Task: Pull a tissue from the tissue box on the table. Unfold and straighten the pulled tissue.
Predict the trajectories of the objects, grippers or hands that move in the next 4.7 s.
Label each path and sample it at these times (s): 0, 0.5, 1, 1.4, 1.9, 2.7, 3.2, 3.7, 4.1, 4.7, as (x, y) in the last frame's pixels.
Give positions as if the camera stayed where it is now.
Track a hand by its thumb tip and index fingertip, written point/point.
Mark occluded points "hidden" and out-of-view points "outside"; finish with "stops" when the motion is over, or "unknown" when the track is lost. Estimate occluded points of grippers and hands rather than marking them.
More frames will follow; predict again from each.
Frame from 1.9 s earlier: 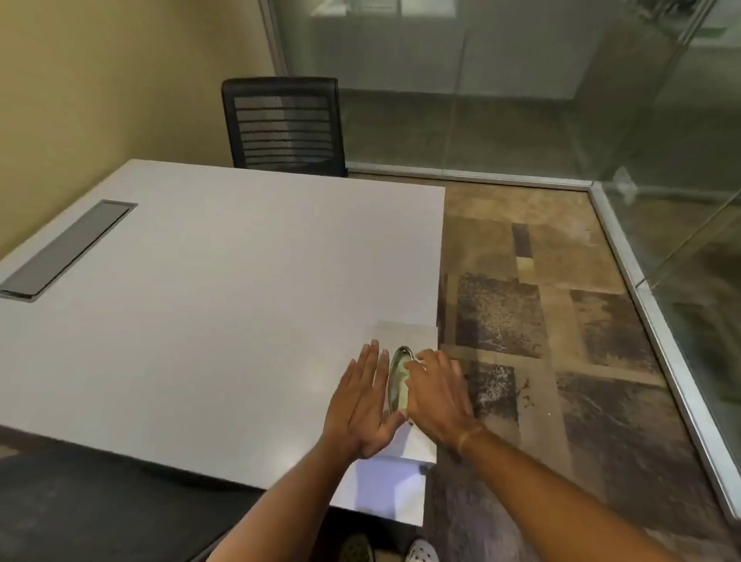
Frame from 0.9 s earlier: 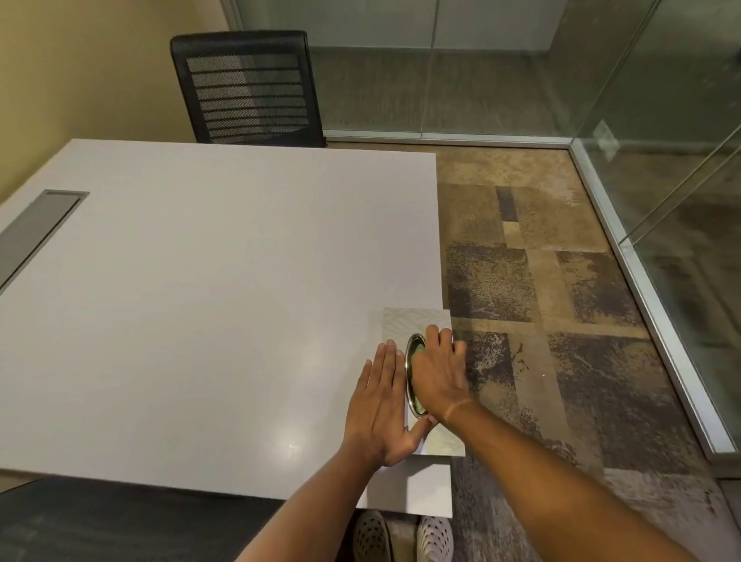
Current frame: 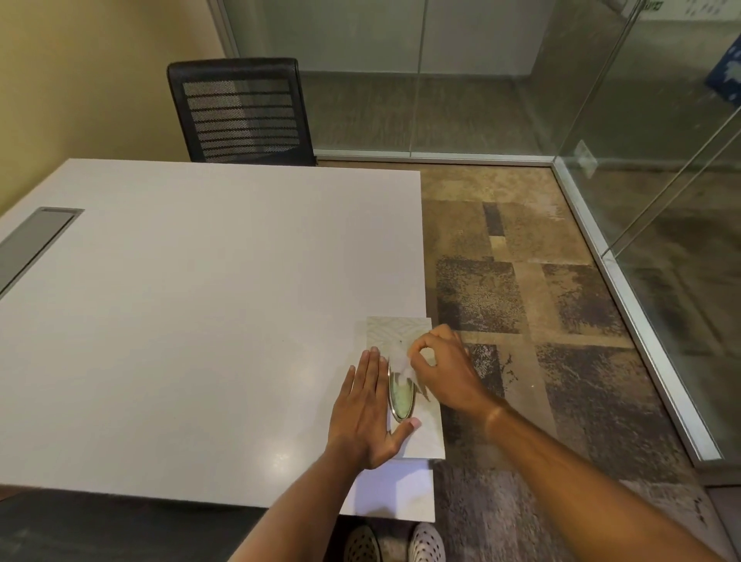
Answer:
white tissue: (403, 359) (421, 323) (433, 280) (426, 237) (432, 242) (437, 263) (447, 253) (462, 261) (446, 260) (433, 265)
left hand: (417, 416)/(383, 357) (411, 353)/(381, 314) (421, 262)/(416, 248) (402, 223)/(404, 236) (411, 228)/(406, 217) (402, 237)/(408, 240) (395, 236)/(405, 243) (427, 246)/(416, 234) (460, 263)/(431, 237) (412, 244)/(416, 259)
right hand: (411, 354)/(409, 361) (436, 304)/(425, 312) (432, 257)/(418, 269) (429, 239)/(423, 242) (428, 244)/(444, 255) (449, 239)/(450, 248) (471, 228)/(464, 236) (443, 232)/(456, 246) (439, 232)/(457, 248) (460, 242)/(457, 245)

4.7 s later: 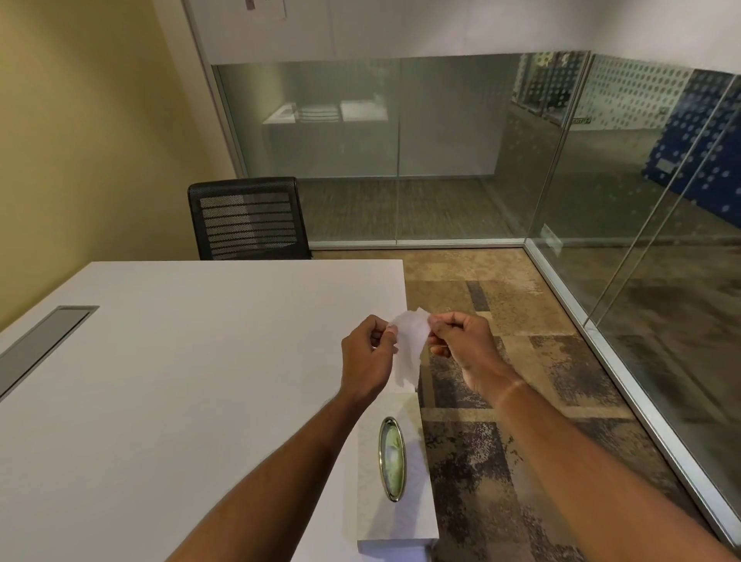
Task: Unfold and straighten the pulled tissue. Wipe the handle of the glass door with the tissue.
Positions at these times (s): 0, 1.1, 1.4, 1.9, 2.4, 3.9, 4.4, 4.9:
white tissue: (409, 343) (403, 345) (408, 337) (412, 343) (424, 342) outside outside outside
left hand: (389, 326)/(393, 339) (380, 318)/(382, 321) (366, 319)/(370, 319) (373, 312)/(378, 316) (400, 309)/(393, 318) outside outside outside
right hand: (429, 323)/(427, 325) (408, 325)/(406, 333) (440, 334)/(431, 325) (448, 320)/(411, 325) (440, 331)/(432, 327) outside outside outside

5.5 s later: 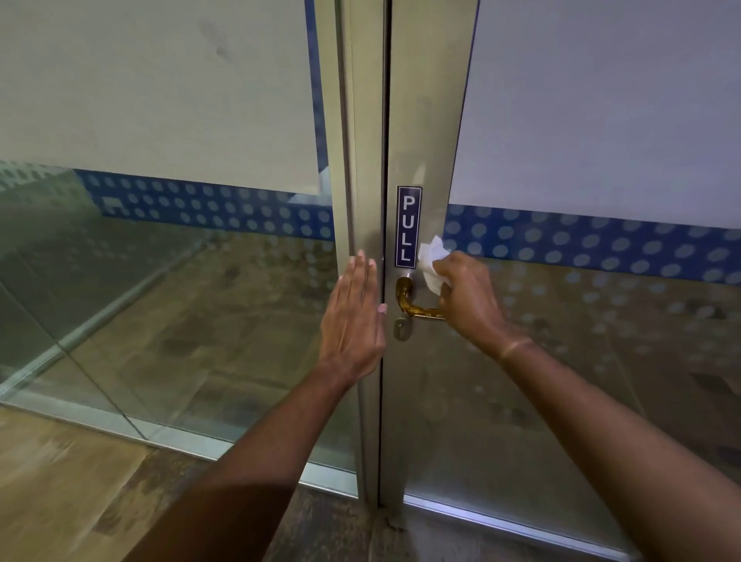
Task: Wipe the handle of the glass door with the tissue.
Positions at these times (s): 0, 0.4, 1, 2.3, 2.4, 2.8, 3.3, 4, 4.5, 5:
white tissue: (433, 262) (398, 278) (390, 284) (412, 302) (413, 305) (431, 310) (460, 305) (489, 312) (454, 284) (405, 278)
left hand: (381, 305)/(366, 259) (378, 289)/(370, 244) (383, 278)/(371, 231) (381, 279)/(373, 234) (380, 278)/(373, 233) (375, 282)/(372, 234) (375, 284)/(373, 233) (374, 284)/(373, 232) (376, 280)/(375, 234) (380, 279)/(371, 236)
right hand: (441, 291)/(434, 266) (405, 300)/(404, 300) (395, 281)/(406, 279) (406, 304)/(415, 314) (412, 308)/(420, 314) (449, 310)/(442, 316) (499, 324)/(470, 305) (500, 315)/(490, 307) (464, 284)/(460, 282) (416, 277)/(413, 273)

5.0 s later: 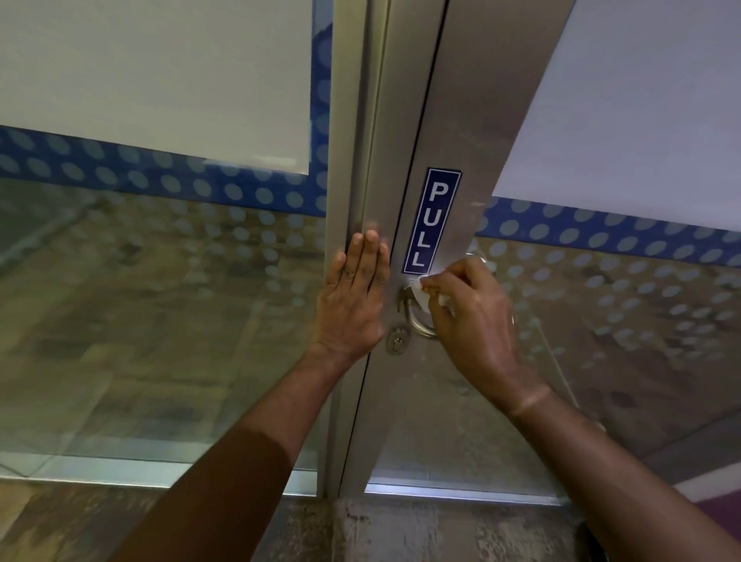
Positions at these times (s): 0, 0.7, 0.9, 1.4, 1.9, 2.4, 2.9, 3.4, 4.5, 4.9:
white tissue: (421, 293) (423, 296) (424, 297) (425, 300) (428, 297) (413, 338) (400, 364) (393, 337) (428, 309) (413, 379)
right hand: (436, 292)/(432, 286) (392, 322)/(399, 317) (388, 322)/(395, 309) (408, 297)/(408, 284) (423, 298)/(423, 302) (427, 307)/(422, 310) (404, 353)/(398, 342) (394, 338)/(395, 332) (425, 308)/(432, 306) (412, 378)/(412, 370)

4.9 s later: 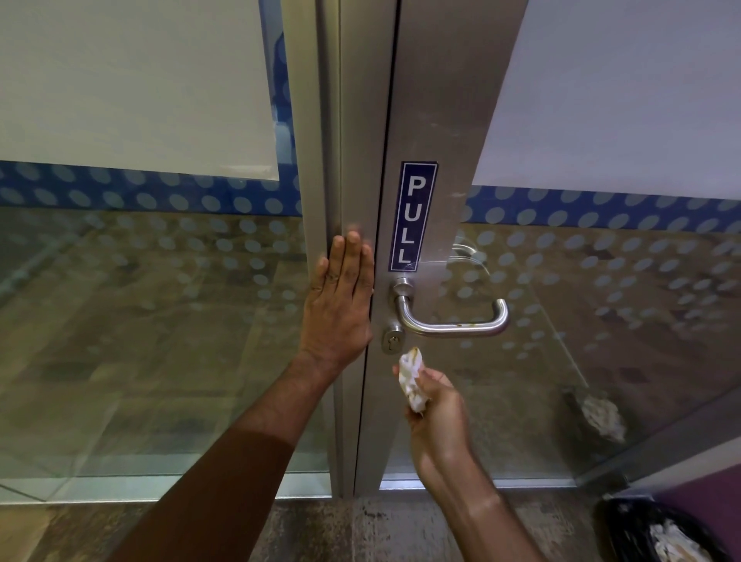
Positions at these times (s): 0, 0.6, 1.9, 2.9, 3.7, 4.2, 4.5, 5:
white tissue: (411, 378) (491, 302) (499, 308) (416, 307) (382, 337) (398, 294) (419, 295) (465, 292)
left hand: (356, 292)/(362, 237) (354, 290)/(362, 237) (359, 288)/(363, 239) (359, 291)/(363, 238) (371, 297)/(366, 238) (357, 294)/(363, 238) (355, 296)/(362, 237) (372, 300)/(364, 240)
right hand: (411, 377)/(410, 369) (496, 299)/(484, 293) (511, 321)/(498, 304) (408, 305)/(419, 293) (384, 336)/(389, 333) (391, 295)/(392, 282) (425, 292)/(422, 296) (462, 297)/(460, 278)

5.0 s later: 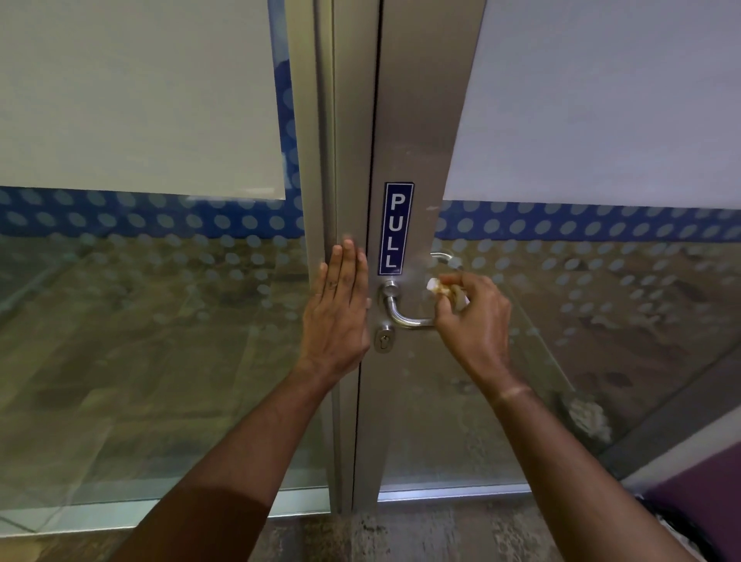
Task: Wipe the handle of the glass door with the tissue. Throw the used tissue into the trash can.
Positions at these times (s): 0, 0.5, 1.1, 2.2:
white tissue: (443, 290) (557, 302) outside outside
left hand: (364, 300)/(356, 248) (484, 319)/(481, 261) outside outside
right hand: (441, 294)/(439, 278) (556, 303)/(563, 280) outside outside

